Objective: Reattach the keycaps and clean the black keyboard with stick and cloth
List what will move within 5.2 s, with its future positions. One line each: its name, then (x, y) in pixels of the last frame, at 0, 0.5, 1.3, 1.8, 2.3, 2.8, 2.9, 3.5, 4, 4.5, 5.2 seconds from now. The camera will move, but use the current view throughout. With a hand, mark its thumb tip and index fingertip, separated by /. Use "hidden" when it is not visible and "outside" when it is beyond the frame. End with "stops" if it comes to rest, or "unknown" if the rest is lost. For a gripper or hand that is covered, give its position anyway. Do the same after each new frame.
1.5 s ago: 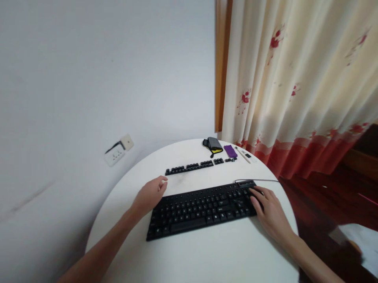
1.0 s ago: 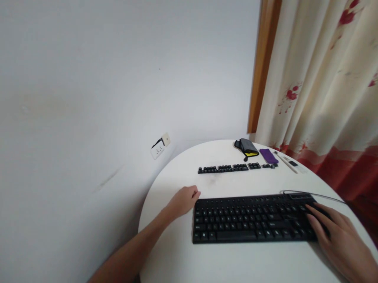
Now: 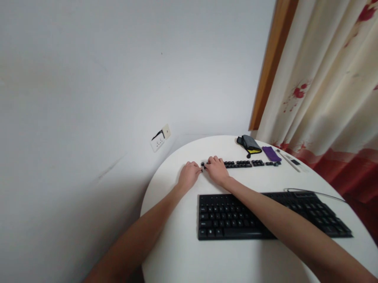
black keycap: (201, 171) (198, 183) (202, 201) stops
black keycap: (206, 167) (205, 171) (207, 201) (208, 203) (208, 204) hidden hidden hidden hidden hidden (208, 202)
black keycap: (212, 167) (212, 167) (212, 167) (212, 167) (212, 167) (212, 167) (212, 167) (210, 168) (208, 169) (211, 169) (223, 182)
black keycap: (215, 167) (215, 167) (215, 167) (215, 167) (215, 167) (215, 167) (215, 167) (215, 167) (217, 168) (216, 169) (228, 184)
left hand: (201, 171)/(203, 171) (197, 182)/(199, 182) (203, 201)/(204, 203) (198, 203)/(206, 206) (198, 186)/(206, 189) (211, 168)/(213, 164) (211, 168)/(213, 165) (212, 168)/(213, 167) (213, 169)/(214, 169) (213, 170)/(215, 166) (225, 186)/(225, 184)
right hand: (207, 168)/(207, 169) (205, 172)/(205, 174) (208, 202)/(207, 203) (210, 203)/(208, 207) (209, 205)/(210, 207) (209, 204)/(208, 203) (209, 204)/(208, 203) (209, 204)/(208, 203) (209, 204)/(208, 203) (209, 204)/(208, 203) (222, 186)/(223, 183)

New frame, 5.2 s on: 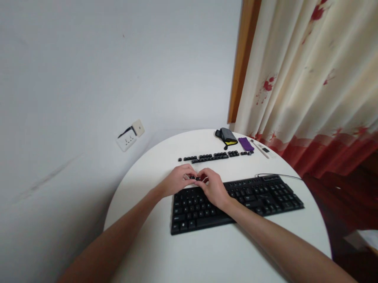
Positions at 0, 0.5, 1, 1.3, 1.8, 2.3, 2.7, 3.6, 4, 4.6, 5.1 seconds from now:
black keycap: (192, 178) (187, 189) (188, 194) (188, 194) (187, 195) (187, 195) (186, 197) hidden hidden hidden hidden
black keycap: (198, 178) (198, 180) (196, 182) (196, 182) (195, 182) (195, 183) (193, 185) (189, 191) (190, 193) (191, 193) hidden
left hand: (198, 181)/(199, 179) (190, 190)/(193, 191) (189, 198)/(191, 197) (188, 197)/(191, 196) (188, 198)/(190, 198) (189, 196)/(190, 193) (188, 197)/(188, 192) (188, 195)/(187, 193) (189, 194)/(187, 193) (189, 194)/(187, 193) (194, 190)/(195, 186)
right hand: (196, 181)/(197, 178) (198, 181)/(195, 179) (196, 181)/(194, 182) (196, 182)/(194, 183) (196, 183)/(194, 184) (195, 183)/(194, 184) (195, 185)/(191, 185) (192, 195)/(192, 198) (191, 197)/(192, 198) (192, 196)/(192, 190) (201, 214)/(191, 192)

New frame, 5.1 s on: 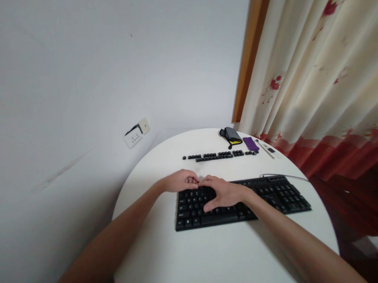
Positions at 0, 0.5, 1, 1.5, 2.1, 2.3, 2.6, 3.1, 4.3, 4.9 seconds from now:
black keyboard: (240, 202) (232, 200) stops
black keycap: (197, 160) (197, 160) (195, 161) (194, 162) (192, 162) (193, 161) (193, 162) (201, 174) (195, 186) (194, 187)
black keycap: (200, 160) (200, 160) (200, 160) (200, 162) (199, 162) (197, 161) (197, 162) (205, 173) (201, 184) (200, 185)
left hand: (199, 188)/(199, 184) (195, 164)/(199, 160) (200, 162)/(203, 160) (199, 162)/(201, 162) (197, 166)/(199, 162) (200, 165)/(198, 161) (200, 163)/(200, 162) (209, 180)/(210, 176) (192, 190)/(196, 191) (192, 193)/(197, 191)
right hand: (205, 211)/(196, 189) (202, 223)/(190, 190) (195, 200)/(192, 193) (196, 195)/(193, 192) (196, 194)/(193, 193) (196, 194)/(194, 193) (197, 192)/(194, 192) (205, 174)/(208, 172) (202, 187)/(200, 186) (202, 186)/(201, 186)

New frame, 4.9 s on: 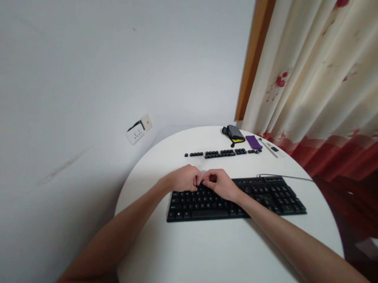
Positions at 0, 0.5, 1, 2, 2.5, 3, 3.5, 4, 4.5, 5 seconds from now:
black keycap: (206, 157) (206, 157) (206, 157) (206, 157) (206, 157) (205, 155) (204, 155) (201, 159) (201, 174) (206, 184)
black keycap: (209, 157) (209, 157) (209, 157) (209, 157) (209, 157) (209, 157) (208, 155) (207, 162) (209, 173) (215, 173)
left hand: (193, 189)/(198, 188) (195, 188)/(197, 189) (195, 191)/(196, 183) (198, 190)/(197, 183) (208, 159)/(209, 155) (210, 156)/(211, 155) (210, 157)/(211, 157) (209, 164)/(209, 163) (207, 179)/(206, 179) (212, 189)/(211, 188)
right hand: (204, 183)/(202, 183) (203, 184)/(202, 183) (202, 188)/(200, 188) (202, 188)/(203, 192) (204, 184)/(203, 187) (205, 183)/(203, 186) (205, 183)/(203, 185) (212, 169)/(211, 164) (212, 175)/(208, 172) (218, 175)/(216, 175)

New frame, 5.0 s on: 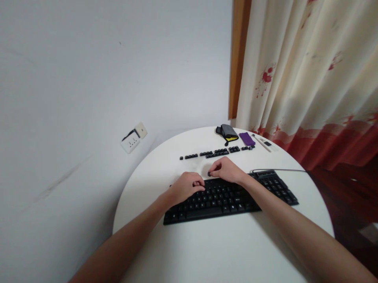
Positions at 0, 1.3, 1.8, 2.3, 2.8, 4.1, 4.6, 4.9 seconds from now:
black keycap: (209, 174) (204, 183) (203, 184) (203, 184) hidden hidden hidden hidden
black keycap: (207, 156) (207, 156) (207, 156) (207, 156) (207, 156) (207, 154) (204, 161) (200, 168)
black keycap: (210, 156) (210, 156) (210, 156) (210, 156) (210, 156) (212, 154) (210, 162) (206, 169)
left hand: (205, 189)/(205, 189) (202, 187)/(203, 184) (202, 187)/(202, 184) (202, 185)/(202, 184) (198, 174)/(198, 175) (211, 156)/(211, 155) (209, 166)/(208, 164) (208, 174)/(208, 172)
right hand: (211, 175)/(209, 175) (203, 187)/(204, 185) (203, 188)/(203, 183) (203, 184)/(204, 183) (214, 170)/(214, 172) (215, 169)/(214, 171) (210, 167)/(210, 163) (205, 175)/(206, 172)

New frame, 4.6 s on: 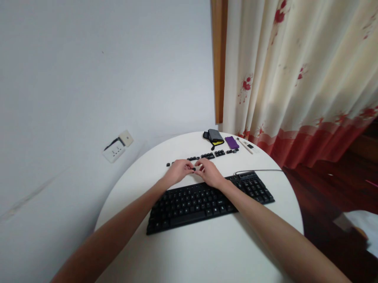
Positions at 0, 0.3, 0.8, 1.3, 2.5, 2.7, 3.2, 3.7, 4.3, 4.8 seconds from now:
black keycap: (189, 167) (184, 175) (189, 185) (193, 189) (195, 192) (194, 192) hidden hidden hidden hidden
black keycap: (194, 168) (190, 176) (200, 180) (198, 185) (197, 189) (197, 189) hidden hidden hidden hidden
left hand: (195, 171)/(194, 170) (192, 180)/(192, 179) (190, 187)/(193, 186) (196, 189)/(198, 190) (196, 192)/(195, 197) (195, 189)/(196, 194) (190, 180)/(194, 180) (193, 159)/(199, 157) (197, 157)/(201, 155) (204, 160)/(204, 160)
right hand: (195, 172)/(196, 169) (190, 181)/(190, 178) (201, 181)/(199, 180) (201, 185)/(200, 187) (200, 192)/(201, 195) (200, 192)/(203, 194) (207, 178)/(207, 181) stops

